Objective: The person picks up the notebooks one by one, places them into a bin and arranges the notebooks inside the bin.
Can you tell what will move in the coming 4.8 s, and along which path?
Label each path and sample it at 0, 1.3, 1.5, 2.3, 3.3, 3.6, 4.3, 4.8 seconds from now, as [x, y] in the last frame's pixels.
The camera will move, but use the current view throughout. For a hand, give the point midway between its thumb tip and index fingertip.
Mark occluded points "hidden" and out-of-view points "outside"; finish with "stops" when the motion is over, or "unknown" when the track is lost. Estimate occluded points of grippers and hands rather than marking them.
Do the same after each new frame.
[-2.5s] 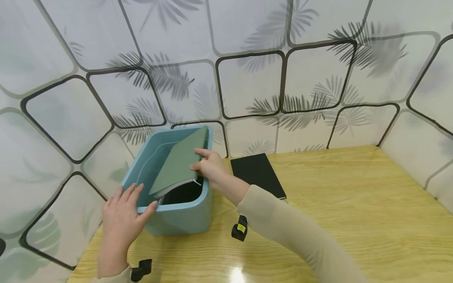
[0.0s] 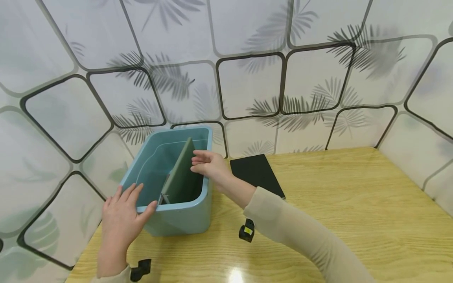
green notebook: [180, 174] [181, 168] [184, 172] [201, 170] [198, 186] [182, 189] stops
right hand: [192, 159] [163, 169] [168, 167] [189, 163] [174, 171] [171, 173] [182, 163] [196, 161]

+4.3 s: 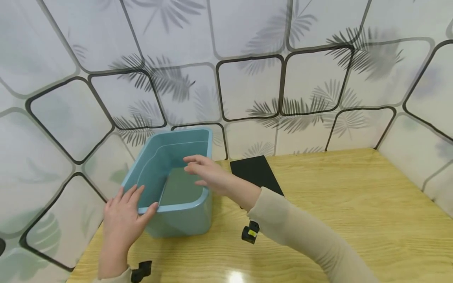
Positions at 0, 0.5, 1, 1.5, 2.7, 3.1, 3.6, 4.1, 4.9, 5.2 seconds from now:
black notebook: [256, 176] [256, 176] [256, 176] [256, 176] [256, 176] [256, 176] [256, 176] [262, 184] [252, 182] [249, 182]
right hand: [184, 163] [198, 161] [221, 161] [242, 163] [265, 177] [272, 179] [275, 183] [274, 185] [263, 190] [257, 192]

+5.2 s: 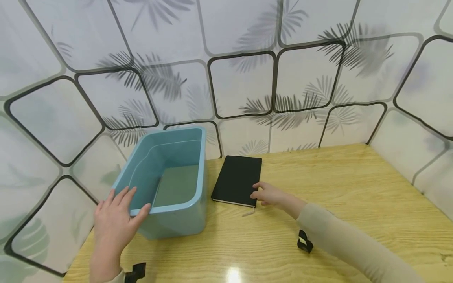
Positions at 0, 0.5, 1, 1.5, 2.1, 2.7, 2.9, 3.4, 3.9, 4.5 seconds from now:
black notebook: [238, 180] [236, 181] [235, 181] [235, 178] [235, 177] [234, 177] [234, 175] [238, 162] [243, 149] [210, 145]
right hand: [252, 190] [248, 192] [250, 190] [248, 186] [245, 183] [247, 179] [249, 177] [257, 164] [265, 154] [237, 146]

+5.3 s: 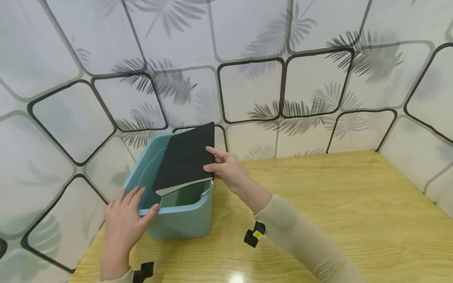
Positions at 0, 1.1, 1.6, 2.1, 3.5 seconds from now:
black notebook: [187, 159] [184, 170] [188, 173] [184, 185] [184, 185]
left hand: [152, 196] [152, 195] [152, 195] [152, 196] [165, 195]
right hand: [206, 157] [197, 163] [196, 163] [198, 165] [250, 180]

